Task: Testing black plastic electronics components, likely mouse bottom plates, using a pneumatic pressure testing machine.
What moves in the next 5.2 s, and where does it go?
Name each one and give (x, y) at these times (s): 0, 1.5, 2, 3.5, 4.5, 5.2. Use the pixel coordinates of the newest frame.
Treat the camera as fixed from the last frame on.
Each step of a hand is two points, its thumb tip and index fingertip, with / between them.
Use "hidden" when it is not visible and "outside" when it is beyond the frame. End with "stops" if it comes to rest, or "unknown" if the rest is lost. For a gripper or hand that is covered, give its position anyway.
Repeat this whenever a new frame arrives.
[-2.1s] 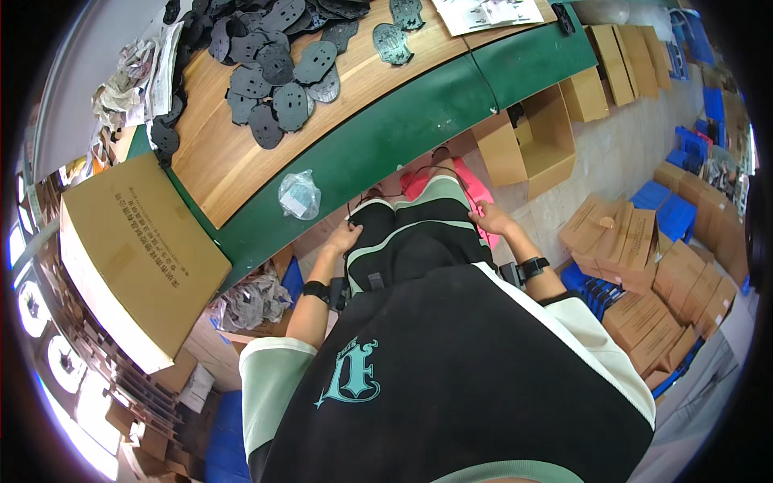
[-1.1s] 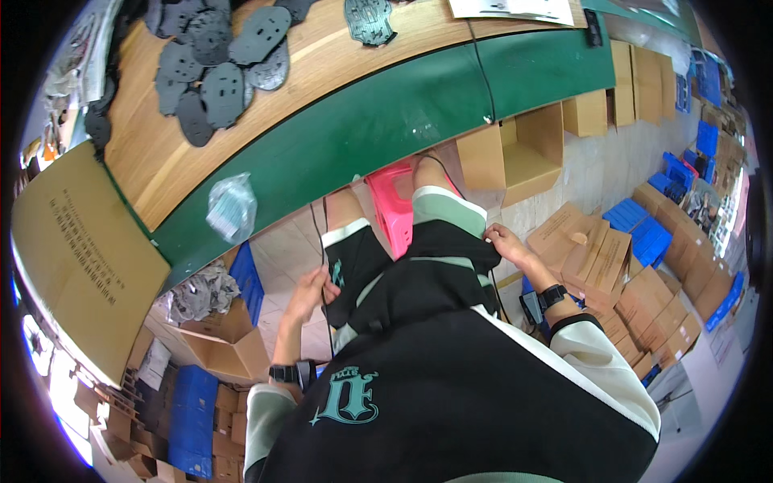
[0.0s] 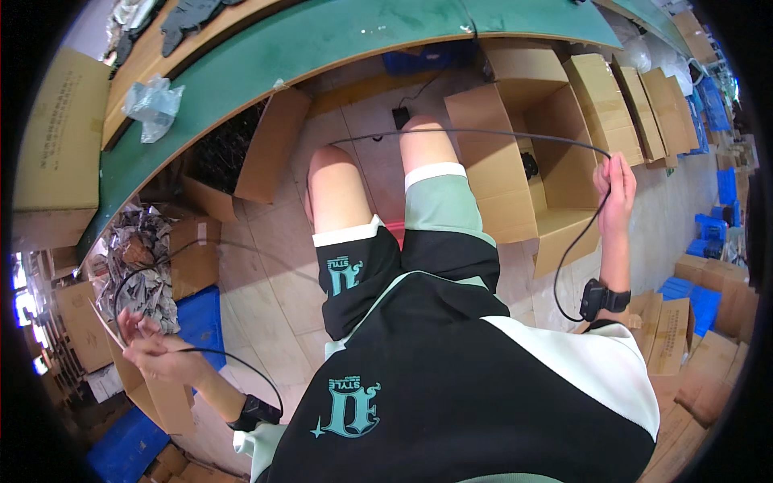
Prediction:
left hand: (124, 355)/(154, 342) (327, 268)/(313, 258) (355, 257)/(349, 255) outside outside outside
right hand: (614, 154)/(606, 173) (509, 278)/(507, 281) (484, 255)/(474, 267) outside outside outside

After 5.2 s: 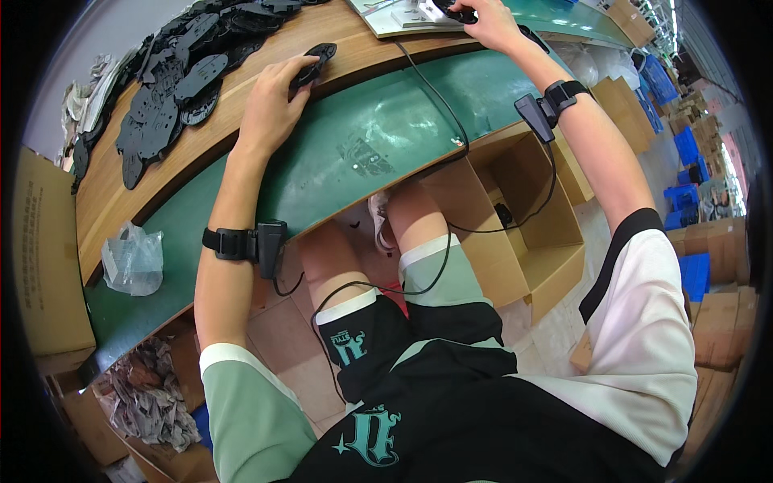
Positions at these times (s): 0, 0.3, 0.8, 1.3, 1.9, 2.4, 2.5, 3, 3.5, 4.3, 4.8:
black plastic mouse bottom plate: (457, 12) (455, 10) (452, 11) (452, 11) (454, 10) (461, 5) (487, 21) (533, 180) (545, 194) (477, 245) (451, 271)
black plastic mouse bottom plate: (312, 65) (298, 61) (281, 55) (292, 59) (280, 53) (286, 53) (286, 56) (405, 32) (480, 50) (341, 121) (341, 121)
left hand: (306, 86)/(314, 58) (300, 72)/(299, 50) (281, 67)/(277, 46) (290, 70)/(290, 50) (278, 70)/(278, 46) (281, 71)/(281, 48) (285, 69)/(284, 48) (376, 59)/(407, 37) (446, 63)/(480, 50) (369, 185)/(391, 148) (412, 299)/(437, 264)
right hand: (468, 22)/(456, 8) (468, 23)/(456, 7) (465, 26)/(451, 6) (465, 26)/(451, 8) (470, 26)/(453, 8) (479, 18)/(464, 2) (510, 41)/(497, 22) (543, 203)/(539, 190) (553, 220)/(554, 209) (488, 267)/(497, 266) (464, 294)/(470, 292)

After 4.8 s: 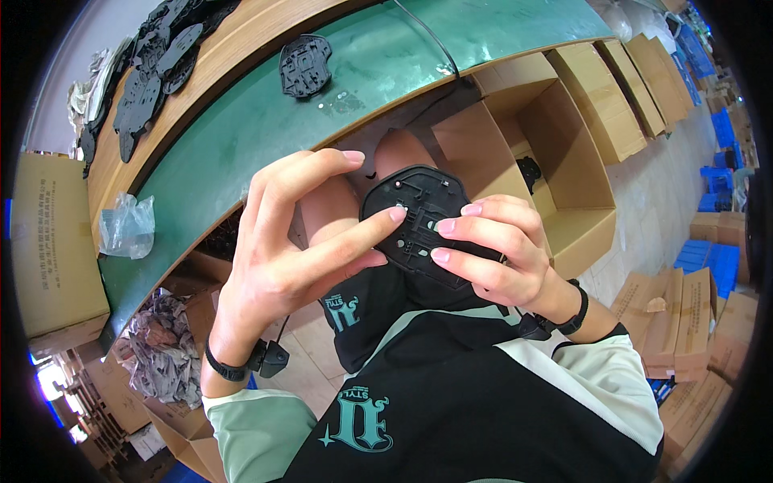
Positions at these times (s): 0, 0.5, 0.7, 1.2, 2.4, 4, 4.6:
black plastic mouse bottom plate: (420, 223) (416, 242) (417, 240) (506, 182) hidden hidden hidden
black plastic mouse bottom plate: (306, 65) (306, 65) (306, 65) (306, 65) (306, 65) outside outside
black plastic mouse bottom plate: (180, 47) (180, 47) (180, 47) (180, 47) (180, 47) (233, 24) (270, 35)
left hand: (370, 256)/(390, 214) (374, 273)/(381, 227) (331, 239)/(298, 225) (264, 286)/(263, 279) (213, 93)/(200, 75) (233, 49)/(231, 25) (263, 67)/(274, 36)
right hand: (441, 254)/(440, 253) (442, 268)/(438, 270) (441, 266)/(437, 267) (522, 210)/(513, 188) (504, 223)/(508, 218) outside outside

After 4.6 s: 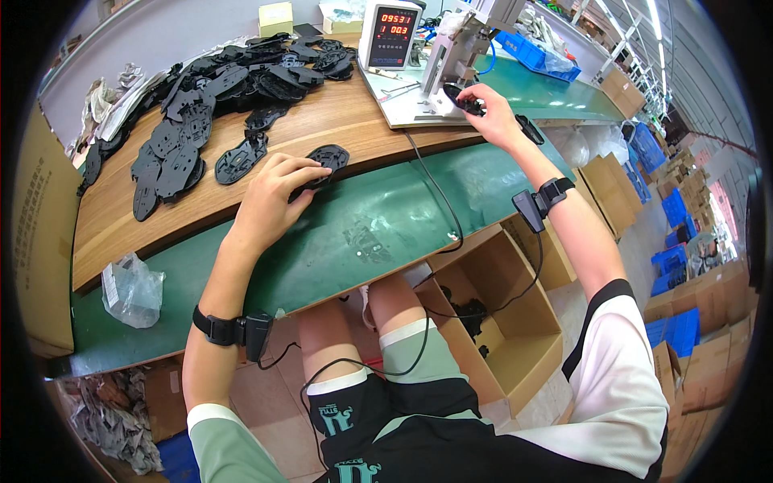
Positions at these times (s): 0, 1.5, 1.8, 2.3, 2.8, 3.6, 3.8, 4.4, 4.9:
black plastic mouse bottom plate: (320, 167) (312, 167) (309, 157) (301, 145) (387, 125) (453, 97) (458, 98) (466, 88) (457, 102)
left hand: (305, 194)/(325, 170) (310, 185)/(313, 157) (296, 176)/(303, 151) (292, 165)/(294, 131) (372, 153)/(399, 128) (453, 116)/(466, 106) (458, 115)/(473, 106) (455, 128)/(479, 79) (279, 154)/(253, 141)
right hand: (468, 113)/(461, 97) (472, 118)/(459, 102) (472, 118)/(459, 101) (473, 117)/(459, 101) (487, 124)/(477, 109) (467, 341)/(467, 334) (464, 332)/(466, 326) (465, 120)/(462, 98) (463, 116)/(457, 100)

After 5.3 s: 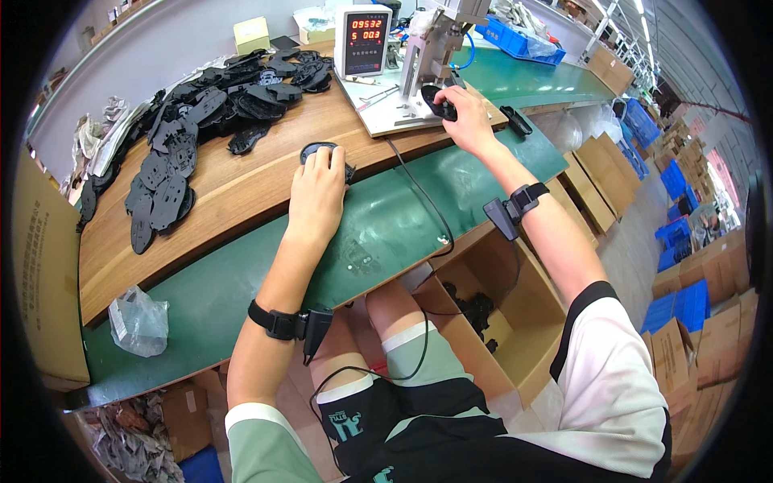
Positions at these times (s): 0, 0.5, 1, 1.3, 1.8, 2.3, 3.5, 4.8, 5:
black plastic mouse bottom plate: (438, 103) (436, 101) (506, 151) (498, 307) hidden hidden hidden hidden hidden
black plastic mouse bottom plate: (324, 159) (322, 148) (447, 105) (440, 98) (445, 98) (440, 94) (440, 103) (443, 104) (470, 97)
black plastic mouse bottom plate: (249, 139) (249, 139) (249, 139) (249, 139) (249, 139) (249, 139) (308, 149) (343, 136) (396, 121)
left hand: (346, 185)/(337, 155) (326, 164)/(335, 139) (435, 128)/(452, 112) (437, 118)/(442, 109) (441, 117)/(448, 109) (440, 116)/(445, 100) (342, 184)/(339, 150) (338, 162)/(353, 129) (388, 151)/(407, 126)
right hand: (446, 116)/(439, 101) (445, 114)/(438, 102) (514, 164)/(515, 152) (501, 303)/(500, 295) (466, 327)/(465, 325) (481, 237)/(474, 232) (451, 119)/(439, 101) (455, 117)/(444, 103) (469, 114)/(466, 100)

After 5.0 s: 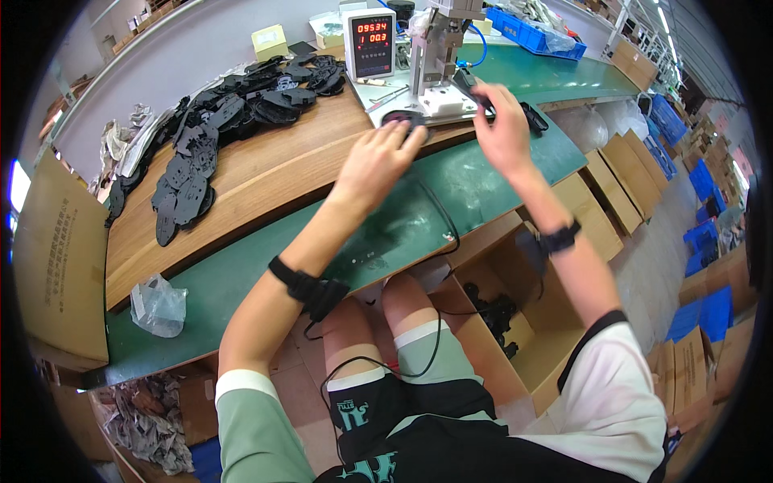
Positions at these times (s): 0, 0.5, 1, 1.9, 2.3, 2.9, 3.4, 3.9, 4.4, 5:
black plastic mouse bottom plate: (475, 93) (528, 328) hidden hidden hidden hidden hidden hidden hidden hidden
black plastic mouse bottom plate: (403, 121) (451, 95) (452, 95) (450, 100) (453, 101) (452, 100) (519, 271) (504, 340) hidden hidden
black plastic mouse bottom plate: hidden hidden hidden (279, 119) (302, 170) (334, 159) (354, 133) (447, 95) stops
left hand: (399, 150)/(417, 125) (448, 115)/(462, 100) (449, 116)/(469, 96) (303, 130)/(299, 110) (348, 164)/(340, 146) (351, 172)/(362, 144) (360, 153)/(375, 129) (443, 117)/(468, 98) (448, 114)/(471, 97) (448, 117)/(463, 98)
right hand: (480, 111)/(476, 96) (528, 331)/(530, 323) (493, 295)/(498, 281) (460, 117)/(452, 104) (466, 117)/(457, 105) (466, 115)/(458, 104) (518, 286)/(522, 277) (501, 342)/(502, 336) (492, 339)/(489, 340) (489, 298)/(486, 289)

